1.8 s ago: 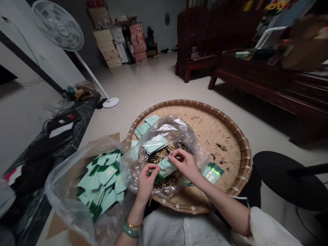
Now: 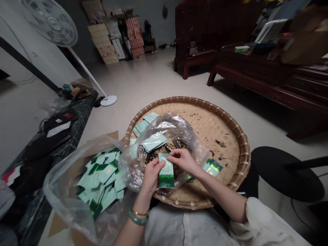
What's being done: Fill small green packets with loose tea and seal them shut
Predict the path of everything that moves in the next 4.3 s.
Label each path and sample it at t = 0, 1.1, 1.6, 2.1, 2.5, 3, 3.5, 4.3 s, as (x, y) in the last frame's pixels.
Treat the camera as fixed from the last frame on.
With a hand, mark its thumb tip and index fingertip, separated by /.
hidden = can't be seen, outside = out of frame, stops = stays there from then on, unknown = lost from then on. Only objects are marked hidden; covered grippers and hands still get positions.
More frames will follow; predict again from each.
small green tea packet: (166, 172) (162, 168) (165, 171) (165, 168) (162, 166) (161, 167) (161, 167) (167, 170)
black handheld heat sealer: (174, 146) (174, 148) (174, 159) (174, 155) (179, 154) (173, 154) (172, 154) (172, 150)
left hand: (167, 162)/(167, 161) (165, 162)/(166, 163) (169, 165)/(170, 166) (165, 165)/(167, 167) (158, 165)/(162, 170) (158, 165)/(160, 173) (159, 163)/(160, 170) (163, 168)/(164, 175)
right hand: (165, 159)/(171, 161) (179, 156)/(177, 142) (181, 166)/(175, 153) (177, 159)/(172, 153) (180, 159)/(176, 155) (176, 160)/(172, 153) (175, 160)/(172, 154) (170, 152)/(170, 153)

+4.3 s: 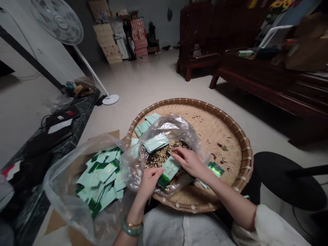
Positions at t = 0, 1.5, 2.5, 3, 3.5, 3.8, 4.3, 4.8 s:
small green tea packet: hidden (149, 146) (163, 176) (163, 172) (163, 165) (163, 167) (163, 168) (151, 162)
left hand: (165, 169)/(165, 177) (141, 163)/(141, 157) (163, 169)/(167, 166) (167, 171)/(169, 175) (158, 166)/(159, 161) (155, 165)/(158, 159) (162, 172)/(163, 160) (152, 167)/(148, 158)
right hand: (173, 154)/(172, 154) (153, 149)/(150, 144) (165, 162)/(158, 156) (163, 163)/(162, 161) (164, 164)/(170, 168) (164, 163)/(168, 170) (164, 163)/(163, 171) (173, 169)/(165, 158)

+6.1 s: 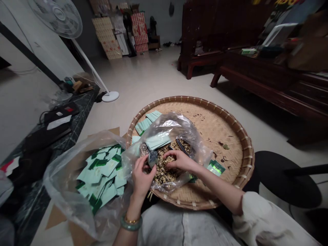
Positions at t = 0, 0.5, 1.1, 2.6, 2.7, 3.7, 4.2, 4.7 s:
small green tea packet: (152, 159) (161, 160) (159, 162) (155, 166) (158, 161) (163, 162) stops
left hand: (153, 164)/(149, 155) (159, 166)/(158, 155) (160, 166)/(159, 155) (158, 168)/(153, 155) (160, 169)/(154, 153) (158, 168)/(156, 167) (166, 170)/(161, 162) (163, 166)/(161, 162)
right hand: (167, 167)/(163, 160) (177, 158)/(169, 152) (168, 161)/(158, 154) (164, 171)/(162, 171) (167, 164)/(164, 165) (166, 162)/(172, 166) (166, 162)/(171, 167) (168, 158)/(168, 158)

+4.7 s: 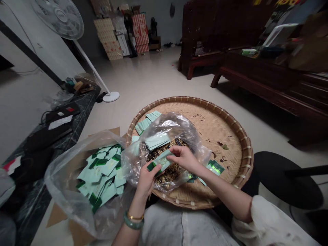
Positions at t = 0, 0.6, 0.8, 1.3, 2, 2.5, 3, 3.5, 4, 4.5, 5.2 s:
small green tea packet: (160, 162) (161, 161) (163, 161) (160, 159) (161, 160) (160, 161) (160, 159) (161, 160) (162, 162) (165, 170) (166, 178)
left hand: (162, 165)/(160, 162) (157, 162)/(156, 159) (158, 162)/(156, 159) (156, 165)/(162, 161) (155, 165)/(161, 160) (157, 165)/(162, 162) (156, 166)/(161, 162) (158, 166)/(163, 163) (158, 161)/(154, 149) (167, 162)/(166, 161) (170, 167)/(169, 165)
right hand: (167, 158)/(167, 157) (166, 156)/(168, 156) (167, 155)/(169, 155) (164, 164)/(161, 157) (175, 173)/(172, 175) (175, 172)/(171, 171) (176, 168)/(172, 169) (166, 158)/(160, 156) (165, 159)/(164, 161) (166, 155)/(168, 157) (163, 160)/(165, 163)

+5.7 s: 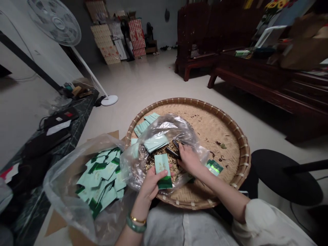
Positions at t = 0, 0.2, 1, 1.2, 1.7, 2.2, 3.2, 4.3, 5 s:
black handheld heat sealer: (175, 150) (177, 149) (174, 161) (172, 161) (177, 158) (174, 156) (174, 159) hidden hidden
small green tea packet: (163, 171) (160, 172) (164, 176) (165, 177) (164, 170) (164, 169) (162, 171) (149, 165) hidden
left hand: (170, 171)/(167, 165) (168, 172)/(165, 165) (172, 176)/(170, 169) (175, 178)/(171, 172) (163, 165)/(166, 167) (163, 164)/(165, 167) (159, 164)/(162, 166) (142, 163)/(147, 162) (147, 162)/(141, 153)
right hand: (180, 159)/(179, 144) (180, 154)/(178, 144) (178, 168)/(171, 158) (175, 167)/(168, 162) (176, 160)/(170, 159) (174, 159)/(171, 158) (174, 161)/(171, 162) (165, 144)/(163, 149) (156, 151)/(153, 152)

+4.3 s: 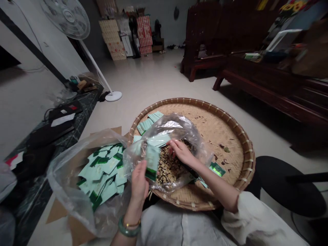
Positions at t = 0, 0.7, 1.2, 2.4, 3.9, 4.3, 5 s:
small green tea packet: hidden (158, 144) (163, 169) (165, 174) (162, 167) (153, 160) (148, 159)
left hand: (145, 160)/(150, 160) (149, 159)/(144, 150) (163, 166)/(160, 166) (166, 168)/(163, 166) (160, 170)/(162, 159) (153, 166)/(149, 155) (151, 165)/(144, 154)
right hand: (169, 142)/(165, 147) (159, 149)/(156, 149) (168, 160)/(162, 152) (169, 160)/(168, 158) (170, 159)/(167, 169) (168, 166)/(157, 150) (164, 171)/(158, 154)

